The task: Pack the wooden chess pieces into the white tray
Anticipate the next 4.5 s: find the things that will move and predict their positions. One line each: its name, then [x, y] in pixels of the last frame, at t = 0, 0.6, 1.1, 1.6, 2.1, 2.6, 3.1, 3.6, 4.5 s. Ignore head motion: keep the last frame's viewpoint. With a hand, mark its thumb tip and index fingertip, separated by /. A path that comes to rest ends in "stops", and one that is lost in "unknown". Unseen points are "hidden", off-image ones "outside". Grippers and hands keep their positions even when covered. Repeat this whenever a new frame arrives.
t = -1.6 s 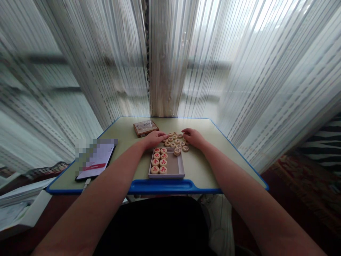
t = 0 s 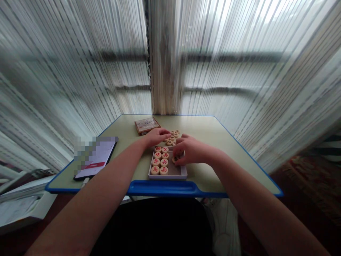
left hand: [172, 135]/[171, 135] [172, 136]/[171, 137] [172, 137]/[171, 137] [172, 137]/[170, 137] [171, 137]/[170, 137] [164, 142]/[170, 136] [167, 141]/[169, 136] [167, 142]/[171, 136] [169, 145]/[170, 142]
right hand: [177, 162]/[175, 159] [178, 161]/[172, 158] [180, 161]/[177, 157] [180, 161]/[176, 157] [193, 130]/[190, 130] [190, 140]/[187, 137] [189, 141]/[183, 140] [188, 143]/[186, 142] [189, 152]/[186, 146]

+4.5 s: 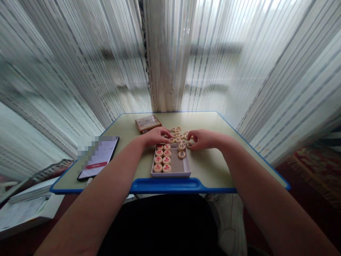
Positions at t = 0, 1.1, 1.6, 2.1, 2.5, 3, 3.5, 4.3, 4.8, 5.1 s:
round wooden chess piece: [190, 144] [191, 144] [183, 150] [182, 151] [182, 151] [180, 154] stops
left hand: [171, 142]/[172, 139] [175, 142]/[174, 143] [176, 143]/[176, 144] [176, 144]/[176, 145] [176, 144]/[176, 145] [175, 144]/[175, 146] [173, 144]/[174, 144] [168, 140]/[173, 134] stops
right hand: [191, 148]/[188, 142] [192, 149]/[188, 144] [184, 154]/[182, 148] [183, 156]/[182, 150] [184, 156]/[182, 150] [186, 132]/[186, 134] [190, 130]/[189, 131] stops

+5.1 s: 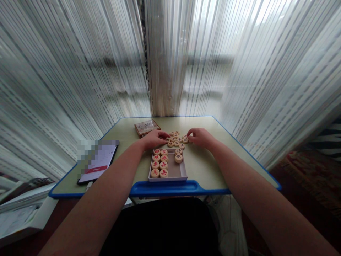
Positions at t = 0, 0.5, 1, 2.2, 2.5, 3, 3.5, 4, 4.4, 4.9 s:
round wooden chess piece: [170, 144] [170, 144] [170, 144] [170, 144] [170, 143] [165, 137] [167, 136] [169, 137] [172, 138] [179, 139]
left hand: [169, 143]/[171, 138] [168, 143]/[171, 138] [168, 141]/[169, 137] [168, 140]/[168, 138] [170, 142]/[171, 140] [171, 141]/[171, 138] [174, 138]/[173, 136] [176, 140]/[176, 138] [175, 140]/[176, 138] [172, 145]/[173, 147]
right hand: [189, 137]/[187, 136] [189, 137]/[187, 137] [192, 132]/[189, 132] [192, 133]/[189, 134] [191, 133]/[190, 135] [190, 133]/[189, 135] [176, 137]/[178, 139] [175, 139]/[177, 140] [176, 140]/[177, 140] [177, 142]/[176, 138]

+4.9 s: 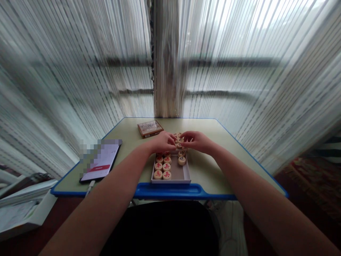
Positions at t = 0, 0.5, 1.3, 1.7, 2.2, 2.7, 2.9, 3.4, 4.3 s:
round wooden chess piece: [183, 141] [183, 141] [181, 156] [179, 160] [179, 165] stops
right hand: [181, 144]/[179, 139] [181, 143]/[180, 140] [184, 161]/[178, 156] [185, 163]/[178, 158] [184, 160]/[176, 157] [177, 160]/[173, 159] [176, 160]/[173, 157] [181, 151]/[178, 149] [181, 156]/[179, 153]

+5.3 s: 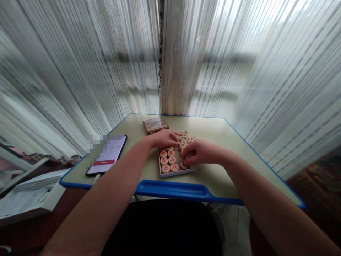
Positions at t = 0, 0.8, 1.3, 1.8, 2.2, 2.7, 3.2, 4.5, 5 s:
left hand: [178, 144]/[177, 144] [178, 144]/[177, 145] [178, 145]/[177, 144] [178, 144]/[176, 145] [177, 144]/[177, 145] [178, 144]/[177, 145] [180, 145]/[178, 145] [176, 137]/[174, 139] [174, 134]/[176, 134]
right hand: [186, 162]/[183, 161] [190, 162]/[186, 163] [189, 162]/[185, 163] [191, 162]/[183, 162] [191, 161]/[183, 161] [193, 144]/[187, 146] [202, 137]/[198, 136] [194, 141]/[196, 138] [190, 139]/[187, 133]

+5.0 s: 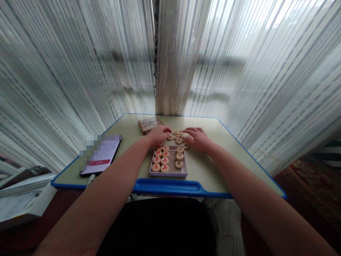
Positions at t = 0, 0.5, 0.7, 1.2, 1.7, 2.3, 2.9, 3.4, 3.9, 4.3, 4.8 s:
left hand: [169, 133]/[171, 133] [170, 136]/[174, 137] [171, 138]/[176, 139] [168, 138]/[174, 135] [169, 139]/[174, 139] [165, 140]/[175, 138] [170, 140]/[174, 139] [164, 139]/[173, 136] [166, 136]/[172, 135] [174, 133]/[176, 134] [176, 132]/[176, 135]
right hand: [185, 138]/[182, 132] [181, 137]/[179, 135] [182, 138]/[180, 137] [182, 137]/[183, 138] [184, 139]/[182, 139] [183, 136]/[180, 133] [195, 137]/[190, 136] [195, 135]/[191, 134] [192, 137]/[188, 136] [193, 138]/[188, 136] [195, 137]/[190, 136]

